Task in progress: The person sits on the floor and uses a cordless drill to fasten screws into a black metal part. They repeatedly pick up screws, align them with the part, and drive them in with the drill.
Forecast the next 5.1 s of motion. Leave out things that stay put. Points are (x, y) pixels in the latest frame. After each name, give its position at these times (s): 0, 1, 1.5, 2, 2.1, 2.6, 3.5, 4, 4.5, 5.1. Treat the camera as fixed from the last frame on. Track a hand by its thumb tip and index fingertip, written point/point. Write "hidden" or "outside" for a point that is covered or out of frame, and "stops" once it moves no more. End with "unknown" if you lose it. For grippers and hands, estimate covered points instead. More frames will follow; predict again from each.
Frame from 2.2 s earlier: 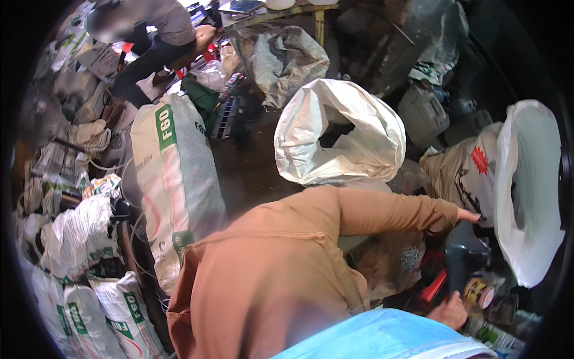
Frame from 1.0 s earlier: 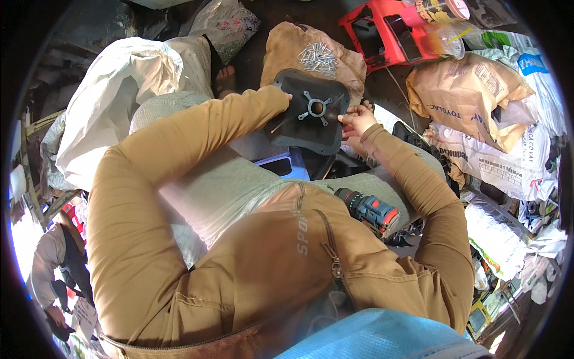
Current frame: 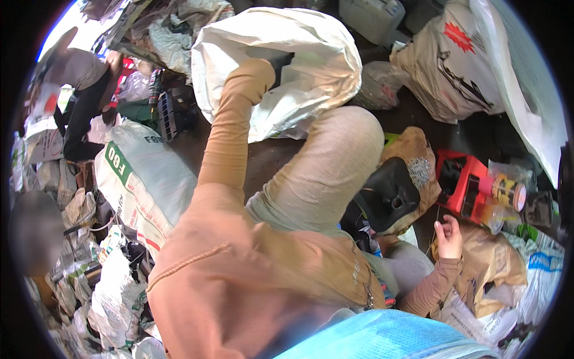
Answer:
round black flange with holes: hidden hidden (429, 179) (359, 202) (368, 195) (374, 191) stops
left hand: (276, 71)/(270, 71) (292, 69)/(288, 63) (441, 179)/(441, 175) (379, 201)/(378, 195) (385, 192)/(383, 187) (391, 184)/(388, 178) stops
right hand: (437, 224)/(444, 217) (430, 213)/(438, 203) (463, 231)/(457, 212) (388, 218)/(384, 213) (394, 212)/(390, 208) (400, 203)/(397, 199) stops

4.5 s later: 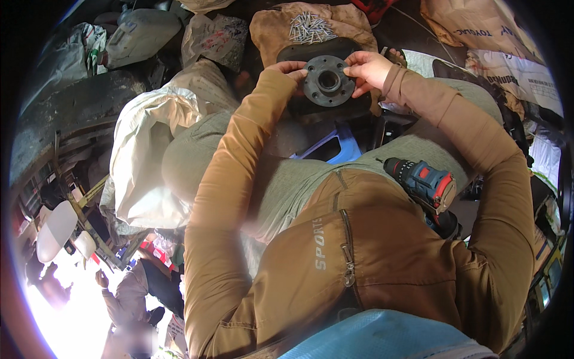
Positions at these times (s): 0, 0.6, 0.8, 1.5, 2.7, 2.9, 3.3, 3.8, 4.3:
round black flange with holes: (328, 81) (328, 81) (329, 81) (331, 73) hidden hidden hidden (339, 71) (341, 72)
blue and red cordless drill: (424, 182) (424, 182) (424, 182) (424, 187) (495, 188) (497, 183) (491, 156) (429, 58) (402, 47)
silver screw: hidden hidden hidden hidden (368, 92) (371, 93) (365, 85) (338, 68) (335, 67)
left hand: (307, 72)/(308, 67) (308, 72)/(308, 68) (308, 73)/(307, 68) (303, 29)/(293, 28) (363, 94)/(361, 86) (365, 96)/(365, 89) (357, 87)/(361, 79) (350, 101)/(323, 40) (346, 96)/(327, 46)
right hand: (342, 70)/(340, 67) (343, 71)/(341, 68) (343, 71)/(341, 68) (434, 219)/(440, 193) (461, 230)/(465, 193) (464, 226)/(464, 189) (465, 204)/(469, 181) (442, 111)/(433, 90) (430, 93)/(421, 78)

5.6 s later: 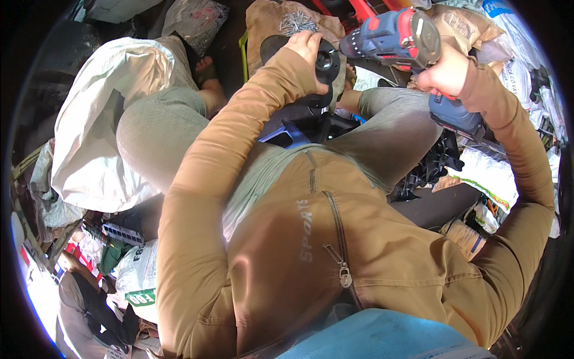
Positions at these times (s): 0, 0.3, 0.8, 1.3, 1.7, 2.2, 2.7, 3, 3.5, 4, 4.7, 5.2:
round black flange with holes: (323, 62) (324, 64) (323, 65) (318, 66) (313, 70) (310, 70) (309, 71) (310, 70) (309, 71) (312, 70) (307, 69) (303, 70)
blue and red cordless drill: (398, 42) (388, 41) (383, 39) (372, 43) (370, 48) (371, 49) (370, 52) (372, 55) (367, 55) (368, 60) (419, 79) (368, 166)
left hand: (324, 84)/(320, 34) (325, 87)/(319, 38) (324, 85)/(318, 38) (317, 89)/(314, 45) (317, 90)/(312, 46) (311, 89)/(310, 46) (313, 91)/(311, 47) (313, 91)/(311, 46) (313, 90)/(311, 46) (315, 90)/(311, 47) (311, 92)/(300, 41) (306, 95)/(293, 49)
right hand: (421, 82)/(408, 68) (408, 79)/(402, 72) (403, 76)/(389, 67) (398, 77)/(396, 73) (397, 80)/(394, 76) (396, 82)/(384, 72) (396, 80)/(381, 63) (394, 85)/(374, 60) (388, 74)/(377, 66) (388, 78)/(377, 68) (420, 127)/(415, 107) (381, 195)/(374, 175)

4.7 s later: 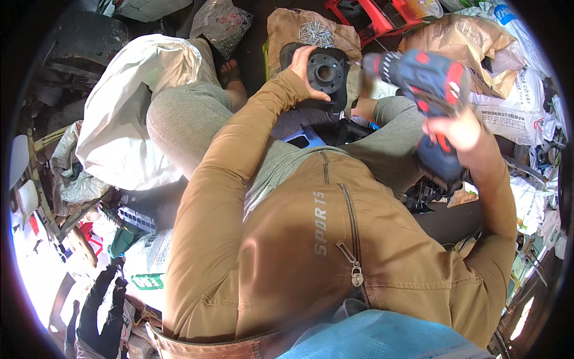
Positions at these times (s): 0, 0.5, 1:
blue and red cordless drill: (425, 81) (379, 168) (380, 159)
left hand: (328, 96)/(317, 47) (323, 99)/(312, 55) (315, 83)/(312, 58)
right hand: (427, 127)/(422, 108) (391, 197)/(385, 177) (306, 92)/(317, 49)

